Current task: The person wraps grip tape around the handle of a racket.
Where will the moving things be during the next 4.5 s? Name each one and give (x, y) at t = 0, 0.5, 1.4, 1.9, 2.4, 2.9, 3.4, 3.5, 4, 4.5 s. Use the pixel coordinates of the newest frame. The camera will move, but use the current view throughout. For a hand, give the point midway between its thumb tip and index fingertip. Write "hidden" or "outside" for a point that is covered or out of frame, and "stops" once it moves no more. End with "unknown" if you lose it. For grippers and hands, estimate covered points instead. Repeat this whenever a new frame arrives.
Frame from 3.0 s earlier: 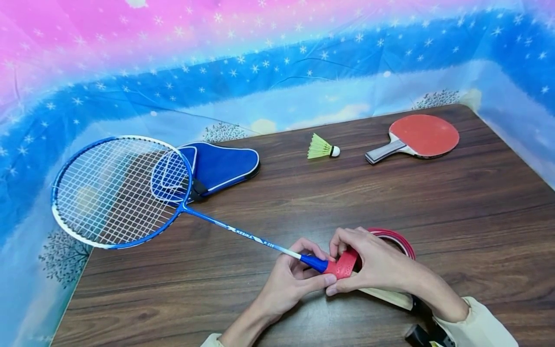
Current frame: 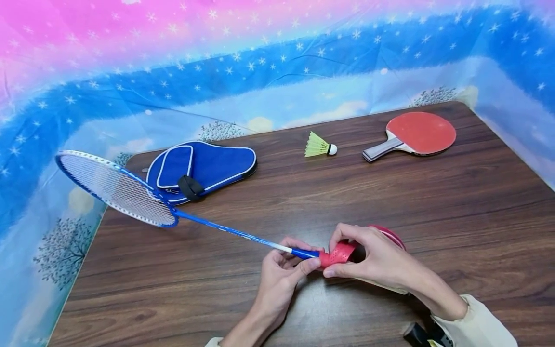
blue and white badminton racket: (219, 227) (216, 221) (211, 226) (210, 226) (210, 228) (208, 230) (206, 231) (205, 231) (205, 232) (207, 226)
right hand: (323, 258) (321, 256) (327, 261) (326, 248) stops

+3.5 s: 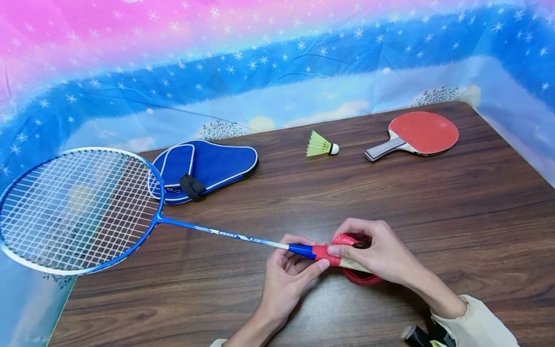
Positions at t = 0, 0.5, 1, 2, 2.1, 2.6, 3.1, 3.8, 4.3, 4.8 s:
blue and white badminton racket: (206, 229) (205, 230) (208, 225) (234, 205) (235, 203) (225, 201) (223, 198) (209, 207) (213, 205) (207, 205)
red grip tape: (344, 243) (345, 244) (344, 244) (341, 272) (341, 275) (339, 261) (334, 263) (368, 250) (346, 255) (343, 251)
left hand: (313, 249) (313, 249) (311, 249) (318, 261) (318, 261) (317, 253) (315, 256) stops

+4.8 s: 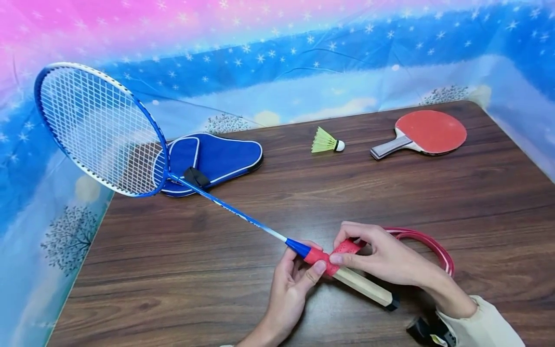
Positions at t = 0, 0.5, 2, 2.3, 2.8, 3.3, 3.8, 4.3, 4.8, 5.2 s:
blue and white badminton racket: (212, 200) (216, 215) (220, 207) (220, 207) (220, 210) (224, 206) (221, 206) (221, 208) (225, 206) (231, 205)

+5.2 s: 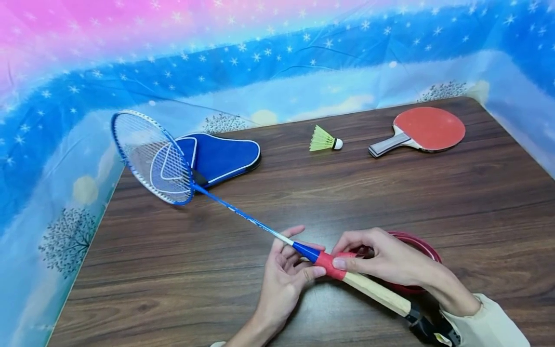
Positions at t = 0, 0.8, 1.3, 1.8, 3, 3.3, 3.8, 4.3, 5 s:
blue and white badminton racket: (228, 205) (221, 207) (221, 207) (219, 207) (219, 201) (225, 193) (231, 191) (226, 199) (229, 191)
red grip tape: (346, 257) (351, 256) (359, 247) (356, 252) (355, 254) stops
right hand: (328, 255) (331, 260) (341, 250) (336, 258) stops

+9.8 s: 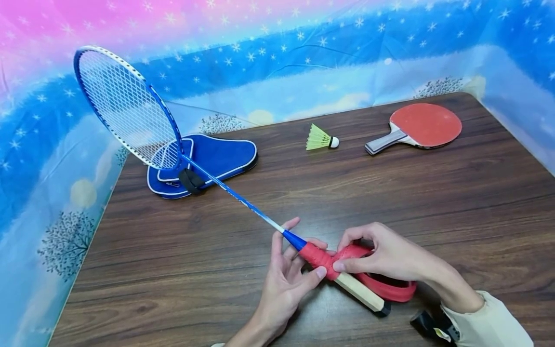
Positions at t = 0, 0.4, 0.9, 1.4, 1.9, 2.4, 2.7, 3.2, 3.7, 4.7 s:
blue and white badminton racket: (221, 185) (226, 181) (223, 185) (223, 183) (219, 178) (220, 178) (221, 185) (229, 177) (231, 177) (218, 179)

